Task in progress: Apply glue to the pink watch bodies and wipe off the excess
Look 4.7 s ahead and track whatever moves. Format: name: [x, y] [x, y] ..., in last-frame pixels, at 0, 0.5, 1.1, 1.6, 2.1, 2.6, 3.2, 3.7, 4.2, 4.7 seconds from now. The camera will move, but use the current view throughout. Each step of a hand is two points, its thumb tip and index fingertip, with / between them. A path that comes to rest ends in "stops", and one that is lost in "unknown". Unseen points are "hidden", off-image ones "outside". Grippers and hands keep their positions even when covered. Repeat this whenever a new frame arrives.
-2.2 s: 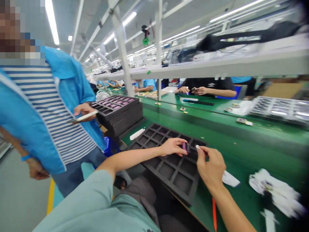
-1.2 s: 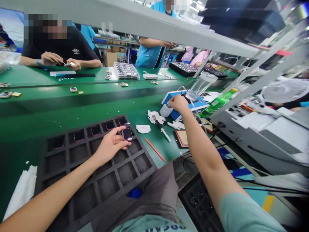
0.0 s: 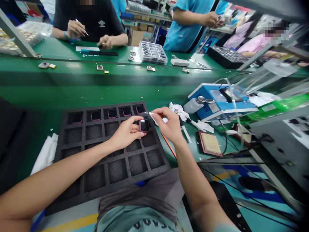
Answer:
pink watch body: [144, 126] [145, 132] [145, 132] [147, 128] stops
small white wipe: [152, 116] [143, 126] [144, 125] [150, 122] [150, 122] [156, 133] [153, 128] [143, 133] [157, 129] [146, 125]
left hand: [145, 136]/[144, 121] [147, 140]/[147, 127] [147, 141]/[147, 126] [147, 138]/[146, 123] [147, 137]/[145, 121] [147, 137]/[144, 121] [147, 136]/[143, 120] [148, 136]/[144, 120] stops
right hand: [152, 115]/[151, 117] [145, 126]/[141, 128] [149, 125]/[144, 127] [155, 123]/[151, 125] [154, 125]/[150, 127] [159, 131]/[156, 132] [155, 130]/[152, 130] [150, 132]/[146, 133] [161, 129]/[158, 131] [150, 125]/[147, 128]

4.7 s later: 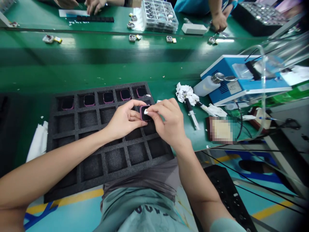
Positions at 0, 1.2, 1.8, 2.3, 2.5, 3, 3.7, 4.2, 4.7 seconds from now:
small white wipe: [146, 111] [158, 102] [152, 112] [148, 106] [158, 96] [152, 106] [163, 108] [150, 115] [160, 114]
left hand: [148, 125]/[145, 107] [148, 128]/[149, 109] [148, 124]/[149, 105] [148, 125]/[147, 104] [150, 127]/[148, 105] [149, 130]/[150, 109] [149, 132]/[153, 112] [148, 130]/[150, 109] [147, 135]/[151, 111]
right hand: [150, 111]/[146, 114] [161, 99]/[158, 100] [155, 111]/[153, 111] [152, 107]/[150, 110] [163, 96]/[159, 99] [155, 106]/[151, 111] [166, 109]/[164, 112] [156, 111]/[153, 115] [161, 109]/[157, 109]

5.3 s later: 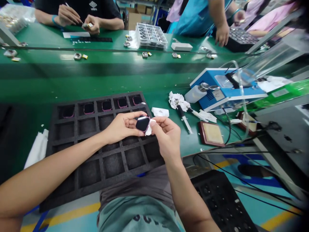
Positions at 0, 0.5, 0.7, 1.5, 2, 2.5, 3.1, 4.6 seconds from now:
pink watch body: [142, 124] [144, 126] [144, 124] [146, 129] [146, 128] [146, 128] [145, 130] [144, 124]
small white wipe: [150, 128] [152, 129] [150, 131] [154, 125] [160, 128] [158, 126] [149, 125] [153, 128]
left hand: [146, 137]/[148, 117] [147, 138]/[148, 119] [147, 137]/[148, 117] [148, 139]/[151, 122] [149, 138]/[150, 121] [149, 138]/[151, 121] [144, 136]/[151, 123] [145, 132]/[146, 115]
right hand: [150, 122]/[151, 122] [152, 122]/[153, 124] [152, 123]/[153, 126] [157, 125]/[155, 127] [165, 129]/[163, 128] [162, 126]/[159, 128] [153, 124]/[148, 125] [155, 127]/[152, 129]

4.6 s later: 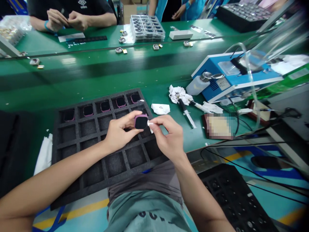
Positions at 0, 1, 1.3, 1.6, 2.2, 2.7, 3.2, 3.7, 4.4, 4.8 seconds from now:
pink watch body: [141, 122] [145, 125] [145, 129] [145, 131] [146, 128] [141, 128] [144, 125] [140, 126] [144, 126] [145, 127]
small white wipe: [150, 126] [157, 121] [149, 124] [143, 126] [155, 125] [141, 132] [155, 131] [146, 132] [144, 132] [153, 124]
left hand: [143, 130]/[143, 114] [148, 138]/[148, 118] [146, 141]/[150, 123] [145, 140]/[151, 128] [147, 140]/[149, 122] [149, 144]/[146, 126] [148, 140]/[143, 120] [148, 143]/[142, 121] [150, 142]/[149, 122] [151, 143]/[149, 121]
right hand: [152, 125]/[150, 127] [160, 118]/[156, 119] [153, 123]/[150, 126] [147, 124]/[142, 125] [158, 125]/[155, 127] [144, 130]/[141, 134] [158, 129]/[156, 132] [149, 131]/[147, 132] [149, 129]/[147, 131] [155, 120]/[154, 123]

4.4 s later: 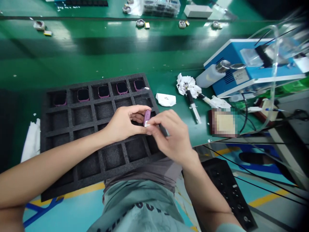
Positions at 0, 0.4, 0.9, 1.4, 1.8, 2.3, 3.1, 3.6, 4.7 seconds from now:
small white wipe: [147, 124] [158, 116] [149, 125] [151, 122] [153, 124] [157, 125] [164, 119] [152, 122] [149, 119]
left hand: [154, 135]/[153, 113] [154, 136]/[152, 112] [150, 129]/[152, 111] [151, 129]/[154, 114] [149, 127]/[156, 113] [150, 129]/[156, 114] [156, 135]/[159, 111] [155, 137]/[151, 111] [155, 132]/[147, 111]
right hand: [153, 121]/[151, 124] [161, 112]/[160, 115] [151, 124]/[148, 126] [153, 120]/[150, 123] [154, 119]/[152, 121] [157, 116]/[158, 120] [167, 113]/[165, 115] [151, 120]/[151, 123] [151, 120]/[149, 121]

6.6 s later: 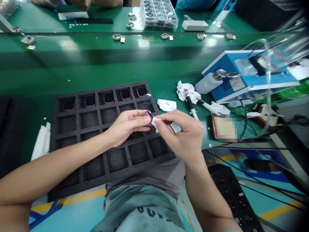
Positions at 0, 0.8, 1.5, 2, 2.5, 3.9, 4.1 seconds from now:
pink watch body: [149, 117] [150, 114] [148, 112] [145, 110] [145, 108] [149, 115] [149, 115]
small white wipe: [155, 122] [162, 120] [162, 115] [152, 114] [168, 115] [158, 126] [156, 126]
left hand: [153, 119]/[152, 116] [148, 111]/[153, 118] [142, 104]/[151, 115] [140, 101]/[148, 114] [138, 99]/[151, 111] [154, 124]/[152, 110] [152, 117]/[151, 110]
right hand: [159, 121]/[156, 123] [165, 120]/[161, 121] [165, 113]/[161, 115] [155, 114]/[151, 114] [174, 111]/[171, 112] [160, 125]/[157, 124] [159, 126]/[156, 128]

